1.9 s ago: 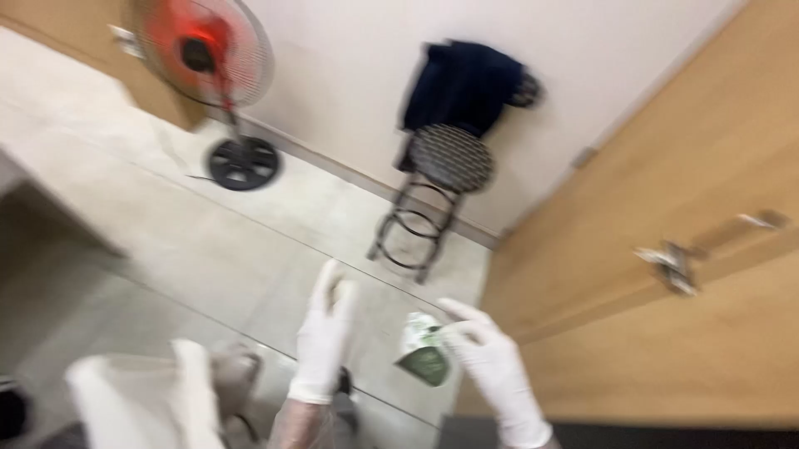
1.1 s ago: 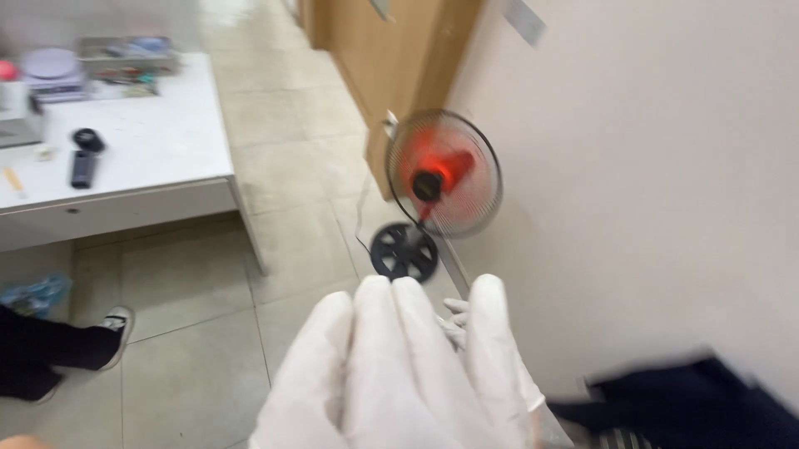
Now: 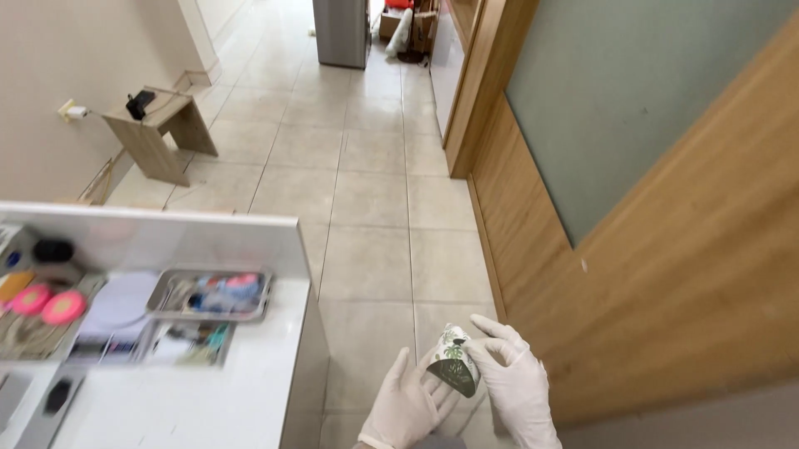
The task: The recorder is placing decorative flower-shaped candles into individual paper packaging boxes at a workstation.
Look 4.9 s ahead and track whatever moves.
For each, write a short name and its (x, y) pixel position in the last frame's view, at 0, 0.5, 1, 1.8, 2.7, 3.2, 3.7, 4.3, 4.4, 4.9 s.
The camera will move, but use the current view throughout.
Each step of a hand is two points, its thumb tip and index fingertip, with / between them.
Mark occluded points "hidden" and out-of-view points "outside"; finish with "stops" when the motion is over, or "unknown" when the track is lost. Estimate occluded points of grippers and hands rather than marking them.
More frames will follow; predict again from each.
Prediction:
green and white leaf-print paper box: (453, 360) (432, 227) (425, 150) (390, 89) (451, 65) (473, 54) (489, 45) (495, 43) stops
left hand: (403, 350)/(442, 347) (407, 179)/(432, 176) (406, 93)/(422, 95) (382, 40)/(391, 40) (440, 12)/(449, 11) (465, 4)/(472, 4) (470, 9)/(474, 18) stops
right hand: (469, 347)/(467, 352) (442, 176)/(439, 178) (431, 93)/(428, 100) (397, 48)/(407, 44) (442, 25)/(461, 23) (464, 20)/(478, 19) (477, 9)/(492, 5) (480, 9)/(496, 1) stops

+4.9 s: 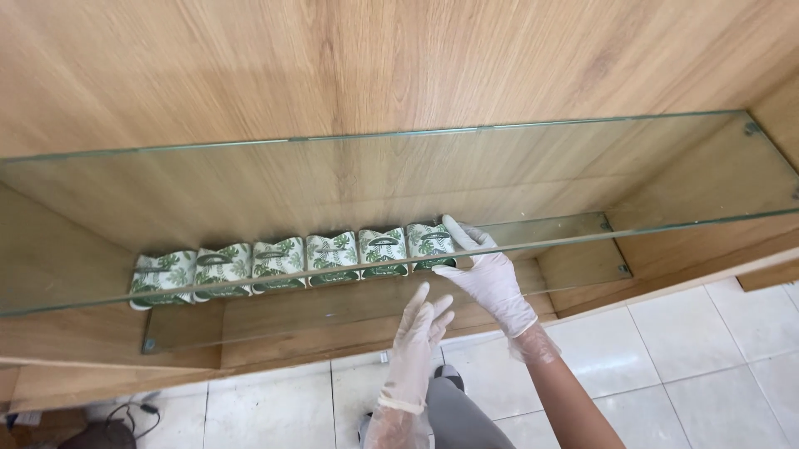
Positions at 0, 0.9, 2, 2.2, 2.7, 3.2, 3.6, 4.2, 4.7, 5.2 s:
green and white leaf-print paper box: (431, 246) (361, 226) hidden hidden hidden hidden hidden hidden hidden hidden
left hand: (426, 307)/(427, 286) (430, 344)/(442, 340) (644, 425)/(648, 432) outside outside outside outside outside outside outside
right hand: (435, 271)/(447, 216) (581, 362)/(585, 350) outside outside outside outside outside outside outside outside

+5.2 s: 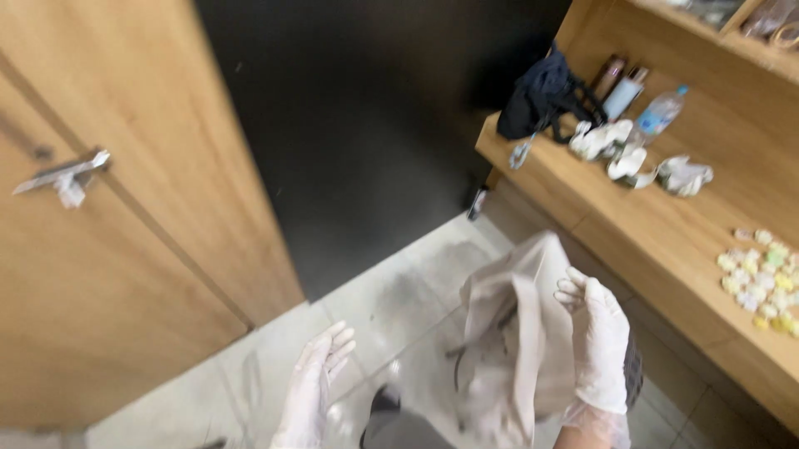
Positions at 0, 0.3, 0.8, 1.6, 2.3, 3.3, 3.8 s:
left hand: (321, 341)/(338, 328) (394, 201)/(407, 203) (517, 110)/(526, 123) (672, 116)/(674, 134) (776, 139)/(775, 155) (768, 190)/(766, 197) (793, 197)/(789, 203)
right hand: (593, 290)/(573, 279) (607, 175)/(593, 173) (681, 127)/(670, 131) (694, 250)/(678, 250) outside outside/(789, 201) outside/(794, 203)

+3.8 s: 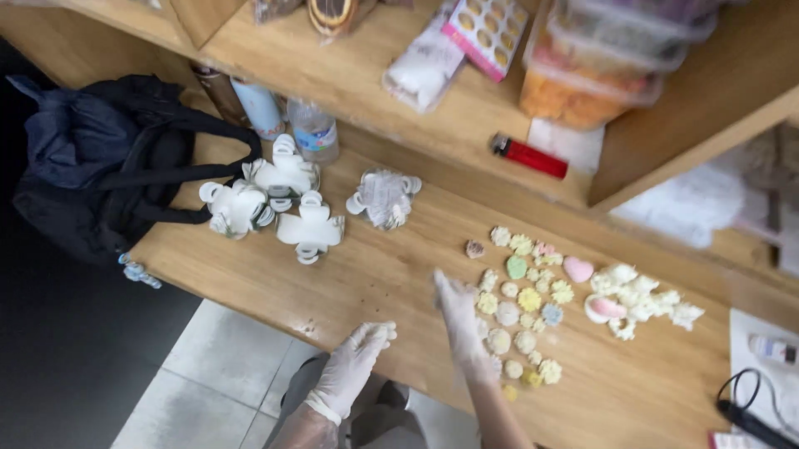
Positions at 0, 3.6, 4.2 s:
small clear printed plastic bag: (385, 197) (399, 194) (408, 210)
left hand: (381, 335)/(390, 331) (298, 423)/(305, 416) (350, 326)/(346, 291)
right hand: (435, 278)/(430, 285) (419, 201)/(425, 212) (426, 222)/(417, 234)

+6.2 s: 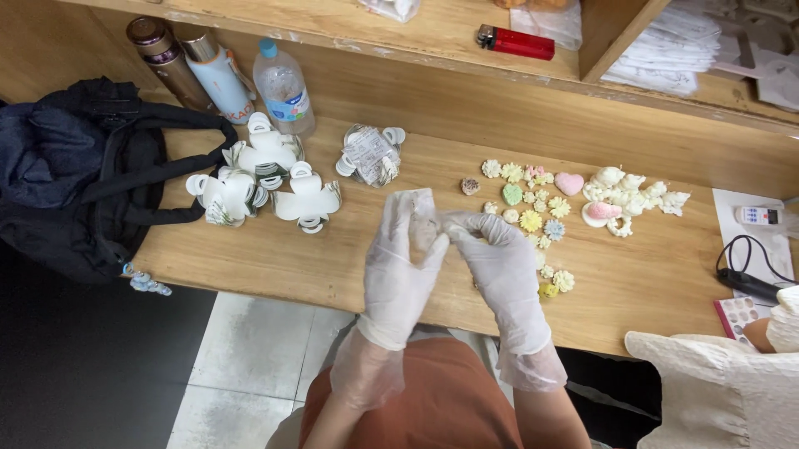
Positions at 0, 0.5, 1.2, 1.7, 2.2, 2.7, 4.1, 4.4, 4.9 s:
small clear printed plastic bag: (417, 222) (415, 228) (423, 226) (445, 225) (413, 224) (422, 234) (391, 266) (380, 276) (375, 284)
left hand: (446, 241)/(413, 194) (421, 234)/(412, 242) (448, 259)/(437, 259) (444, 250)/(431, 250) (397, 230)/(410, 211) (419, 249)/(398, 200) (364, 236)/(391, 235) (357, 246)/(392, 253) (357, 254)/(393, 262)
right hand: (451, 229)/(450, 220) (449, 234)/(458, 215) (439, 246)/(449, 229) (461, 241)/(472, 223) (427, 252)/(433, 236) (461, 236)/(470, 227) (430, 254)/(432, 246) (481, 278)/(483, 268) (587, 306)/(593, 305)

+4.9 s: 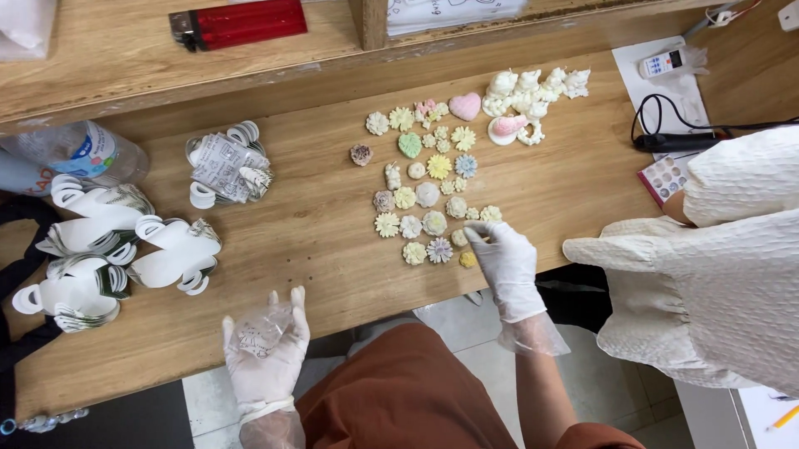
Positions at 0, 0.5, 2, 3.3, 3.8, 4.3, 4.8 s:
small clear printed plastic bag: (263, 331) (269, 321) (271, 333) (218, 311) (171, 346) (160, 366) (150, 364)
pale yellow flower-shaped candle: (491, 215) (491, 215) (467, 208) (297, 349) outside outside outside
left hand: (221, 320)/(273, 294) (233, 307)/(280, 283) (234, 322)/(279, 294) (156, 315)/(203, 269) (78, 374)/(117, 294) (62, 403)/(103, 307) (56, 405)/(83, 308)
right hand: (466, 232)/(471, 226) (503, 230)/(511, 224) (462, 212)/(475, 209) (346, 270)/(327, 268) (245, 394)/(231, 373) (240, 400)/(227, 366) (240, 385)/(225, 355)

